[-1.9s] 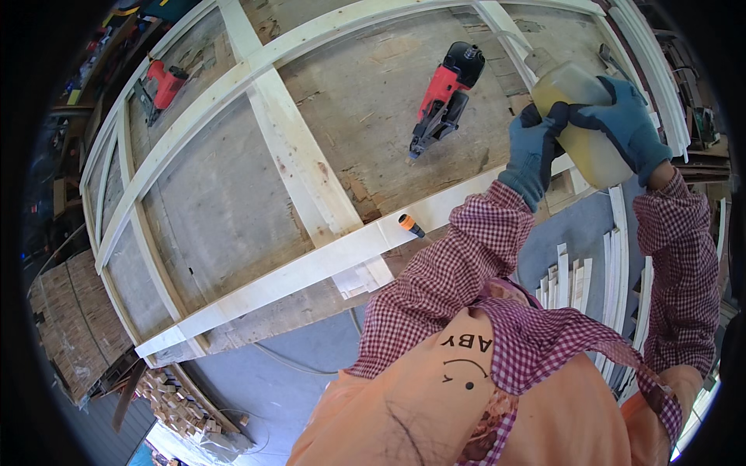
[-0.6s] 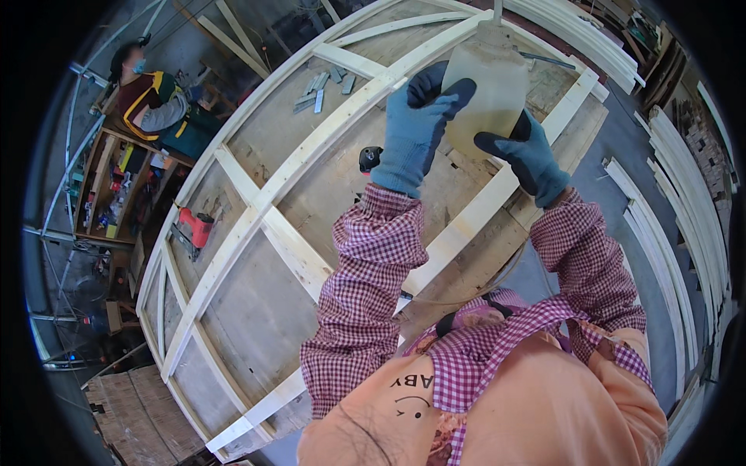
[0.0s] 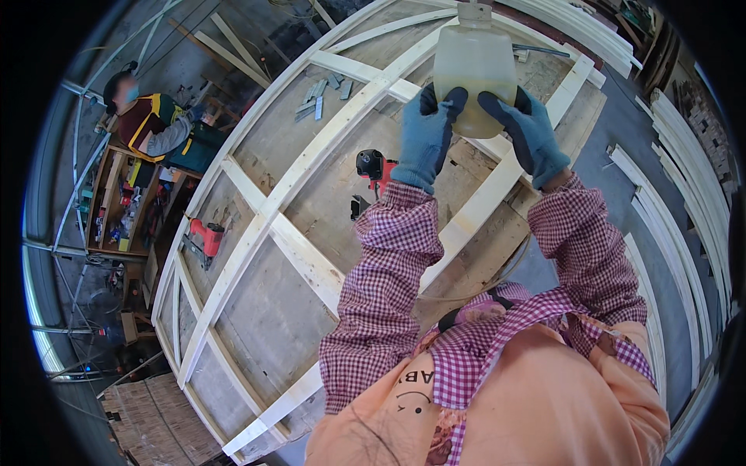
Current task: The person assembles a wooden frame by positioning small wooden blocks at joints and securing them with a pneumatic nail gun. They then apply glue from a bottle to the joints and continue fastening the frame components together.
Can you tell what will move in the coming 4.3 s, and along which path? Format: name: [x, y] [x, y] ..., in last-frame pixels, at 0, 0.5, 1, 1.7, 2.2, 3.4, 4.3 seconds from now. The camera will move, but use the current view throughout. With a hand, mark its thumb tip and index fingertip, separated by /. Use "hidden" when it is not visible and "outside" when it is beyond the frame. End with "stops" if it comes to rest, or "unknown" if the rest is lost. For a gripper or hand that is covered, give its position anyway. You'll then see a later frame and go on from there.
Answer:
translucent squeeze bottle: [474, 79] [504, 95] [475, 160] [444, 189] [443, 189] [444, 189] [445, 180]
bottle cap with bent spout and dip tube: [474, 15] [503, 41] [458, 112] [415, 161] [412, 158] [418, 153] [420, 133]
left hand: [459, 93]/[458, 86] [488, 105]/[487, 101] [463, 174]/[466, 169] [440, 207]/[448, 200] [438, 205]/[447, 199] [438, 207]/[441, 200] [422, 158]/[401, 114]
right hand: [487, 99]/[485, 85] [513, 114]/[514, 103] [485, 173]/[485, 161] [453, 200]/[460, 188] [450, 198]/[459, 186] [454, 198]/[456, 188] [460, 203]/[456, 174]

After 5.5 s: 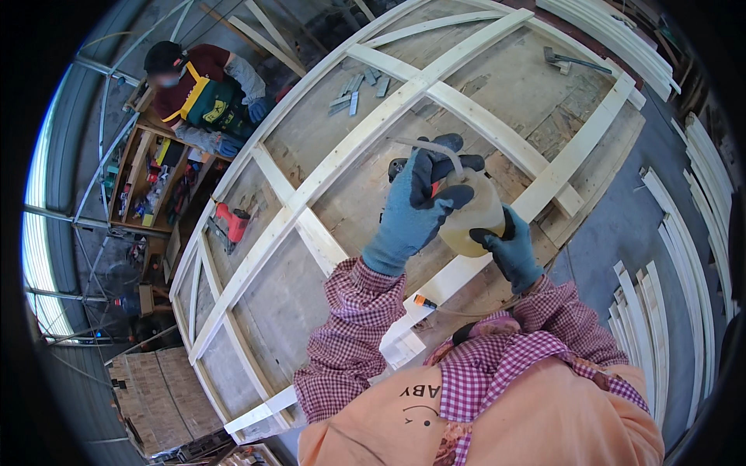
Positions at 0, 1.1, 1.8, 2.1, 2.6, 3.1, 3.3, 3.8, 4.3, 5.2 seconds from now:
translucent squeeze bottle: [472, 214] [469, 232] [443, 207] [441, 209] [444, 211] [443, 207] [444, 205] [446, 202] stops
bottle cap with bent spout and dip tube: [459, 178] [449, 200] [422, 160] [419, 160] [417, 165] [417, 164] [417, 163] [420, 156] [419, 158] [418, 149]
left hand: [468, 194]/[457, 145] [458, 217]/[455, 183] [430, 165]/[419, 139] [433, 155]/[417, 136] [431, 159]/[417, 135] [428, 167]/[416, 132] [427, 169]/[420, 136] [437, 158]/[413, 127] [424, 165]/[413, 132] [436, 156]/[411, 126]
right hand: [477, 236]/[482, 210] [478, 248]/[478, 218] [450, 224]/[457, 199] [455, 221]/[456, 198] [458, 223]/[455, 198] [456, 222]/[455, 194] [456, 220]/[457, 192] [457, 218]/[460, 187] [459, 221]/[460, 189] [460, 217]/[461, 182]

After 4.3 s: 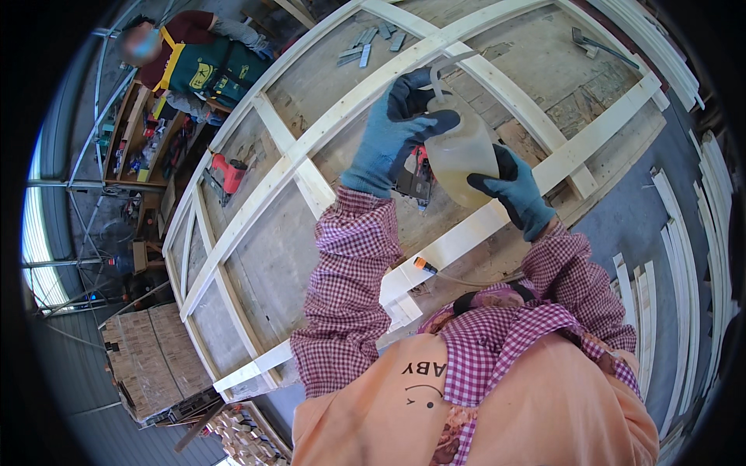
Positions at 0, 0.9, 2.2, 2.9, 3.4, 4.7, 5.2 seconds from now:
bottle cap with bent spout and dip tube: [442, 106] [441, 97] [437, 110] [442, 106] [438, 107] [359, 69] [319, 86]
left hand: [448, 114]/[437, 79] [461, 107]/[436, 73] [453, 120]/[428, 83] [455, 116]/[422, 74] [445, 111]/[431, 76] [349, 73]/[331, 53] [308, 92]/[300, 81]

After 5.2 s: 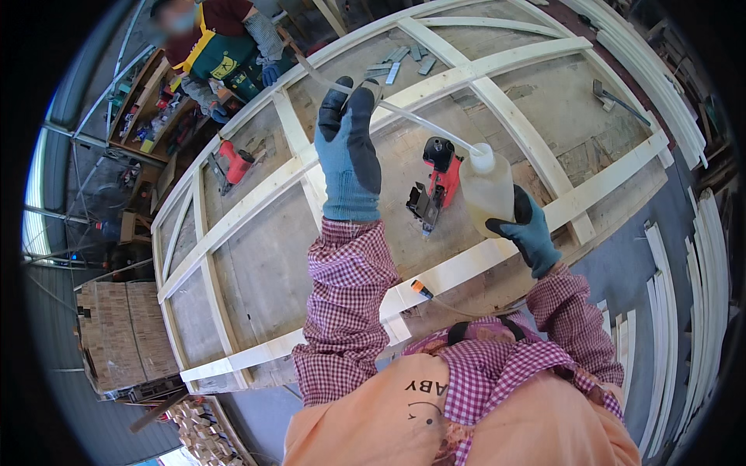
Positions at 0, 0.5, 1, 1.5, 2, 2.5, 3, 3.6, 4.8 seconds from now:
translucent squeeze bottle: [487, 193] [478, 193] [476, 190] [481, 191] [484, 189] [486, 189] [487, 189] [486, 183] [494, 144]
bottle cap with bent spout and dip tube: [366, 94] [352, 114] [346, 116] [358, 114] [377, 100] [411, 89] [414, 84] [333, 147] [359, 165]
left hand: [357, 97]/[346, 85] [342, 115]/[335, 107] [338, 120]/[329, 114] [357, 116]/[337, 109] [382, 105]/[356, 88] [424, 96]/[394, 62] [427, 91]/[400, 58] [317, 147]/[327, 142] [343, 176]/[348, 166]
right hand: [491, 227]/[500, 186] [481, 220]/[489, 186] [479, 215]/[488, 184] [485, 217]/[493, 186] [486, 217]/[494, 185] [488, 217]/[495, 185] [489, 217]/[497, 185] [489, 207]/[497, 175] [508, 166]/[510, 130]

